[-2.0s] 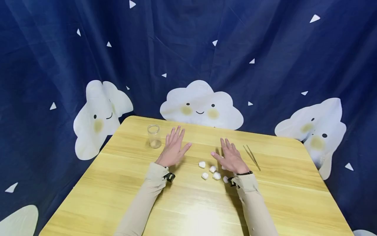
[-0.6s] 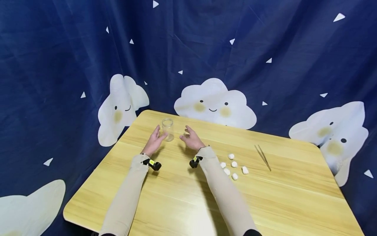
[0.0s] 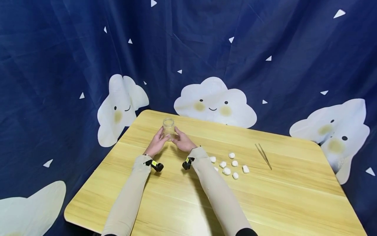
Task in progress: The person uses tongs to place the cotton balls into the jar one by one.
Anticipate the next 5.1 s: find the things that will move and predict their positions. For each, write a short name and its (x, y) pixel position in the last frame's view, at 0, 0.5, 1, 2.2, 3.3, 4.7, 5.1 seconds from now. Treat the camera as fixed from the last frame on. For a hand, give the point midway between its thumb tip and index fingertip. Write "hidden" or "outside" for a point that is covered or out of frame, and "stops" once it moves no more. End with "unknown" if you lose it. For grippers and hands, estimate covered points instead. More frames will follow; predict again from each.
clear glass jar: (169, 129) (174, 130) (181, 132) (195, 138) stops
left hand: (164, 130) (169, 131) (176, 134) (191, 137) (195, 139) stops
right hand: (172, 132) (175, 134) (183, 137) (200, 143) (198, 145) (264, 139) (270, 148)

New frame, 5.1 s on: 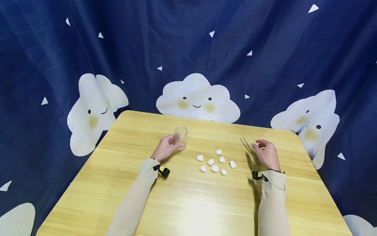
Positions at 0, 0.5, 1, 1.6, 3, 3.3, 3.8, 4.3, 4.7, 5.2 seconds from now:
metal tongs: (249, 149) (248, 149) (248, 149) (250, 149) (241, 139) (238, 141) (232, 143) (230, 146) (231, 149) (231, 151)
right hand: (254, 142) (252, 151) (251, 156) (254, 155) (240, 142) (238, 143) (234, 146) (231, 149) (231, 152) (232, 154)

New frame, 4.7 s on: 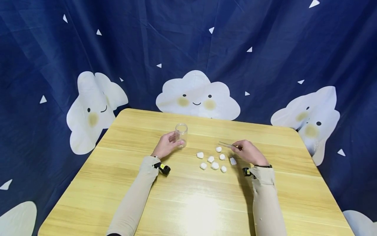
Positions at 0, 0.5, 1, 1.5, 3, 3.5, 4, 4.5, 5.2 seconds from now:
white cotton ball: (219, 149) (219, 149) (219, 149) (219, 149) (219, 150) (220, 148) (221, 146) (220, 145) (217, 138)
right hand: (231, 149) (232, 151) (232, 152) (231, 153) (232, 153) (234, 151) (236, 150) (235, 148) (232, 142)

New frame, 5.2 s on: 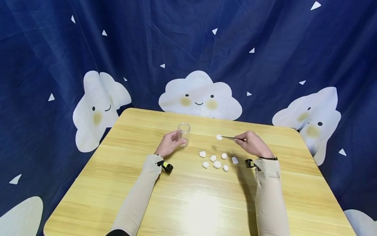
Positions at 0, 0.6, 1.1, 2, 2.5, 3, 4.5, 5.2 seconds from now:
metal tongs: (233, 138) (229, 133) (225, 128) (214, 122) (208, 121) (203, 121) (196, 127) (196, 127)
white cotton ball: (219, 137) (215, 132) (211, 128) (200, 124) (194, 123) (190, 123) (183, 129) (184, 129)
right hand: (234, 141) (229, 135) (225, 130) (215, 124) (208, 123) (203, 123) (196, 129) (196, 130)

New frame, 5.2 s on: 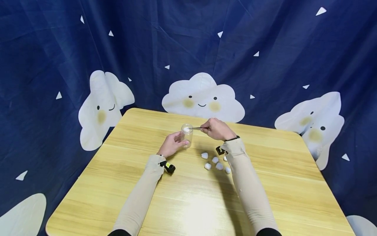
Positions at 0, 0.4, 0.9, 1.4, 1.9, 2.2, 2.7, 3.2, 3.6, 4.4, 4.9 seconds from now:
metal tongs: (200, 128) (199, 128) (199, 129) (199, 129) (201, 126) (206, 127) (218, 130) (226, 134) (233, 139) (238, 145) (241, 149)
white cotton ball: (187, 130) (186, 130) (186, 130) (186, 140) stops
right hand: (199, 131) (199, 131) (199, 132) (200, 133) (201, 130) (207, 132) (219, 135) (227, 137) (232, 141) (238, 147) (241, 152)

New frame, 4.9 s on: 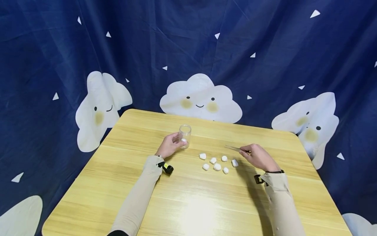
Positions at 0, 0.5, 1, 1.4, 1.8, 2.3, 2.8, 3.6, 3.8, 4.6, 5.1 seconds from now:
metal tongs: (239, 149) (239, 153) (239, 157) (239, 160) (238, 161) (238, 162) (238, 161) (239, 158) (238, 157) (236, 153) (234, 149)
white cotton ball: (224, 159) (224, 159) (224, 159) (224, 159) (224, 159) (224, 159) (224, 159) (224, 155) (224, 155) (222, 149) (219, 146)
right hand: (239, 152) (239, 156) (240, 159) (240, 162) (240, 164) (240, 165) (240, 164) (241, 161) (240, 160) (238, 155) (236, 152)

